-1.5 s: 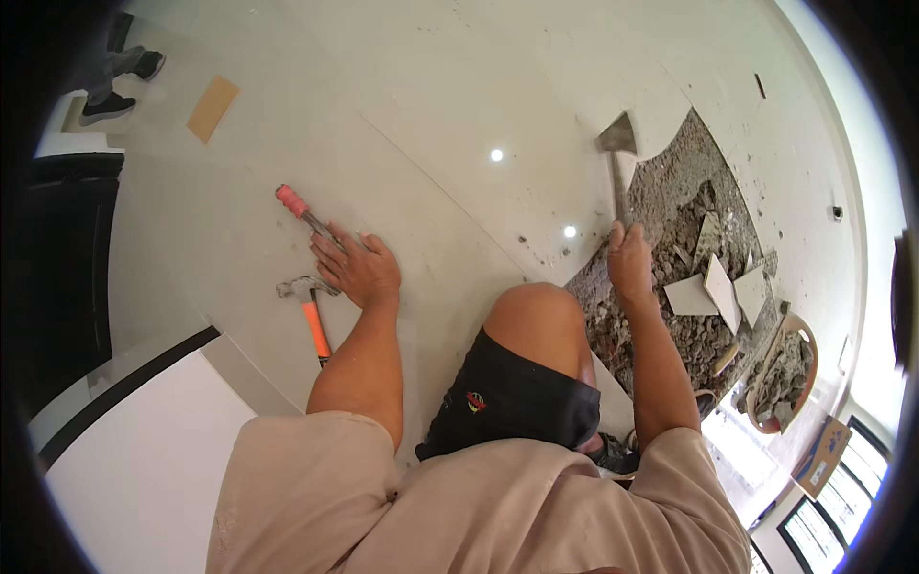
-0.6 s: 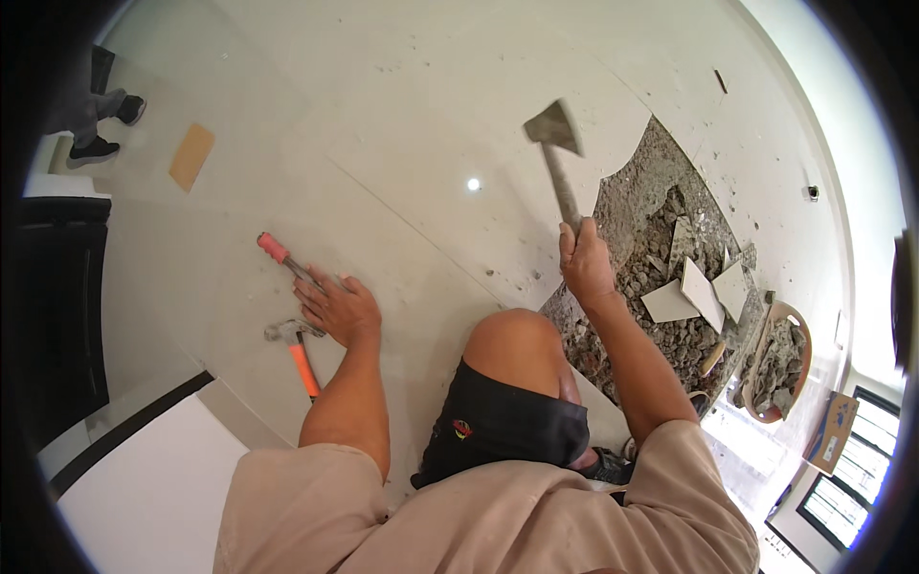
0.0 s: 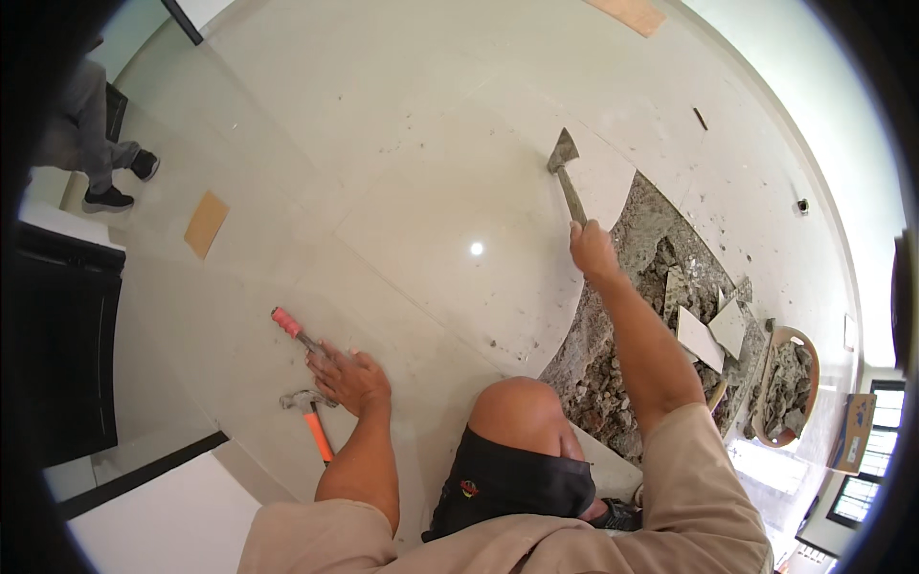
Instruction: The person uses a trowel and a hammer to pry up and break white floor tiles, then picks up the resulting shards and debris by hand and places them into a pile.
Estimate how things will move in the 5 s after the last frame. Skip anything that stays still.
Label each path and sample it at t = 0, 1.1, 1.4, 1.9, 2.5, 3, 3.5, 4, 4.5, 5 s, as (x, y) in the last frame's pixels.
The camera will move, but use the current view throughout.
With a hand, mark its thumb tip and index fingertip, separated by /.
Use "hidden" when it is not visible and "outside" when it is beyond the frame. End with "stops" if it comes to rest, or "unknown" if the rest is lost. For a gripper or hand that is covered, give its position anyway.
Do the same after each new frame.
hatchet with wooden handle: (567, 184) (473, 173) (458, 200) (448, 236) (420, 236) (470, 252) (504, 280) (517, 300) (459, 284) (475, 255)
right hand: (573, 221)/(587, 232) (495, 235)/(514, 241) (486, 260)/(505, 265) (486, 283)/(505, 281) (455, 281)/(473, 278) (496, 303)/(515, 303) (536, 328)/(553, 327) (538, 344)/(554, 341) (503, 328)/(525, 325) (507, 299)/(527, 300)

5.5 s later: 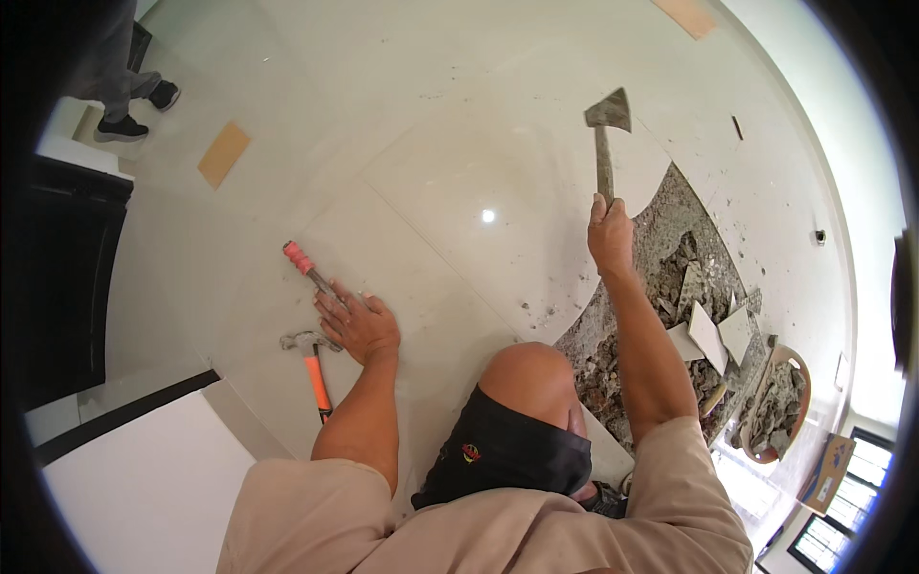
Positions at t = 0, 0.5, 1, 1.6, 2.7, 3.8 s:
hatchet with wooden handle: (603, 146) (618, 181) (625, 216) (573, 251) (593, 286) (614, 381)
chisel with red handle: (312, 273) (312, 273) (312, 273) (312, 273) (312, 275) (404, 254)
left hand: (365, 296)/(330, 281) (350, 299)/(317, 286) (360, 294)/(327, 282) (366, 293)/(332, 280) (361, 291)/(326, 278) (402, 221)/(397, 241)
right hand: (594, 196)/(603, 214) (612, 224)/(617, 243) (622, 258)/(632, 271) (583, 299)/(600, 303) (592, 336)/(606, 340) (591, 408)/(593, 404)

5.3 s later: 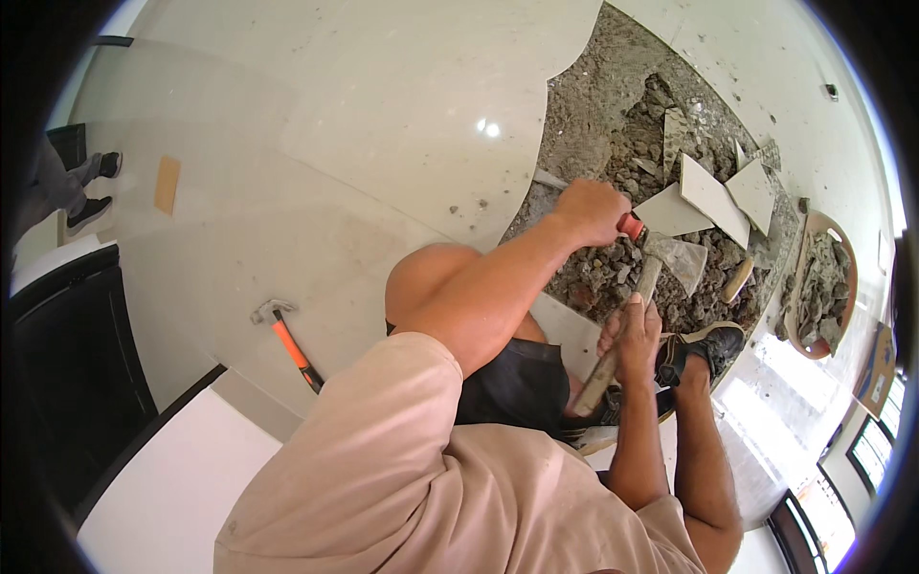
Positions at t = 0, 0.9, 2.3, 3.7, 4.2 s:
hatchet with wooden handle: (648, 284) (627, 274) (627, 258) stops
chisel with red handle: (592, 207) (593, 201) (577, 212) (538, 220) (552, 196)
left hand: (613, 230)/(613, 226) (617, 229)/(614, 222) (506, 114)/(493, 122) (483, 97)/(477, 109) (479, 91)/(471, 106)
right hand: (649, 297)/(634, 307) (629, 293)/(641, 296) (593, 232)/(602, 234) (551, 240)/(558, 257) (563, 219)/(570, 232)

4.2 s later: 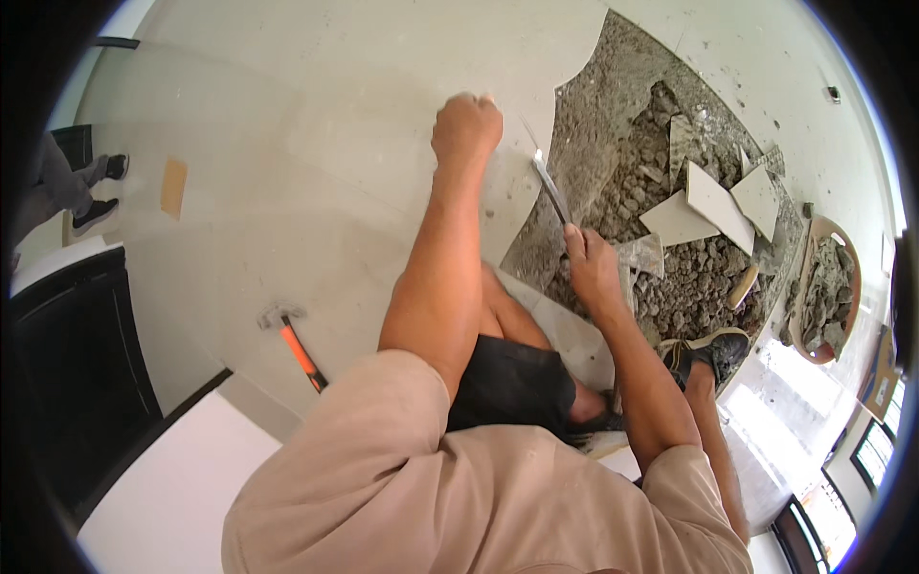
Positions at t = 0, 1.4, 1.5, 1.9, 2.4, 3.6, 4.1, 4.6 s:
chisel with red handle: (559, 205) (556, 209) (559, 213) (565, 246) stops
triangular white tile shard: hidden hidden hidden (533, 121) (544, 122) (699, 149) (714, 139) (714, 139)
medium angular white tile shard: hidden (517, 146) (522, 144) (512, 144) (512, 144) (512, 144) (608, 117) (655, 118)
left hand: (487, 100)/(479, 114) (501, 107)/(490, 123) (509, 109)/(496, 125) (451, 103)/(446, 108) (340, 235)/(313, 227) stops
right hand: (569, 228)/(576, 241) (561, 233)/(560, 248) (567, 248)/(572, 249) (565, 177)/(571, 177) (546, 140)/(562, 148) (613, 137)/(622, 152) (586, 133)/(605, 134) (566, 173)/(572, 151)

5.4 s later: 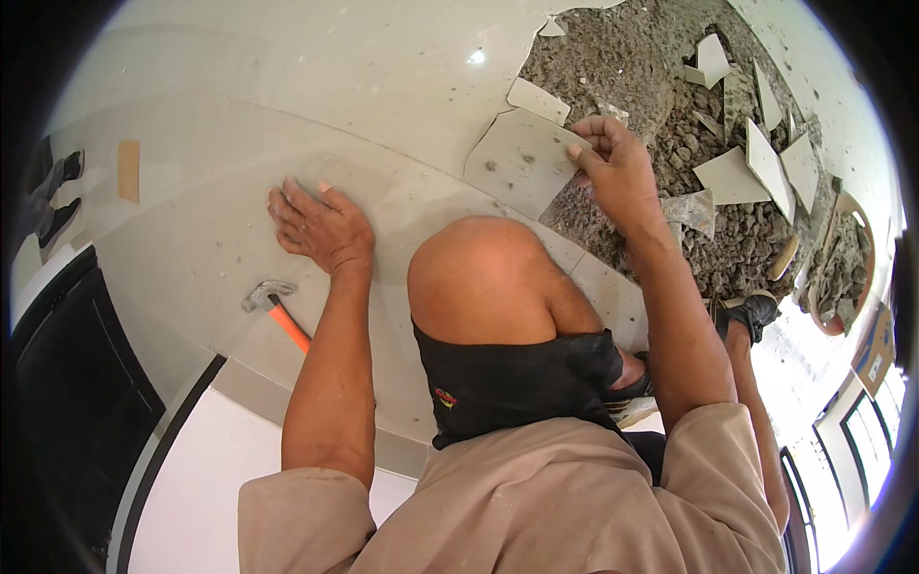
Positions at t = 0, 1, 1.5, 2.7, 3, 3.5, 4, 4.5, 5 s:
hatchet with wooden handle: (684, 221) (666, 235) (670, 240) outside outside outside outside outside (703, 41)
chisel with red handle: (583, 179) (583, 179) (583, 179) (609, 192) (617, 191) (602, 184) (615, 181) (611, 184) (582, 146)
large white tile shard: (524, 162) (778, 143) stops
small rectangular white tile shard: (537, 100) (537, 101) (706, 98) (715, 93) stops
left hand: (325, 185)/(286, 179) (507, 116)/(528, 80) (619, 145)/(588, 130) (633, 209)/(633, 202) (635, 199)/(642, 191) (647, 192)/(657, 183) (648, 218)/(640, 196) (640, 212)/(633, 196) (639, 170)/(619, 153)
right hand: (573, 149)/(576, 135) (646, 270)/(671, 249) (645, 278)/(657, 263) (617, 19)/outside outside (571, 34)/outside (623, 38)/(626, 1) (677, 55)/(685, 20) (706, 104)/(700, 99)

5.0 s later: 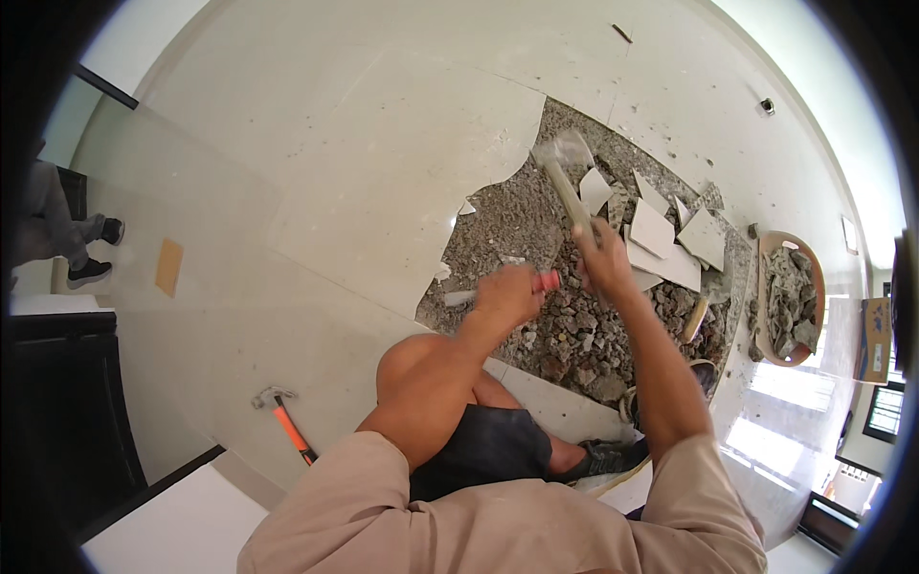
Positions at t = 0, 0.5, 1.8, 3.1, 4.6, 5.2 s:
hatchet with wooden handle: (561, 181) (556, 263) stops
chisel with red handle: (504, 290) (527, 300) (519, 214) (516, 177) (520, 176) (500, 225)
left hand: (541, 296)/(525, 288) (536, 314)/(552, 281) (324, 314)/(304, 307) stops
right hand: (577, 228)/(580, 225) (553, 300)/(548, 293) (515, 223)/(521, 221) (514, 184)/(525, 184) (521, 182)/(529, 182) (496, 238)/(505, 231)

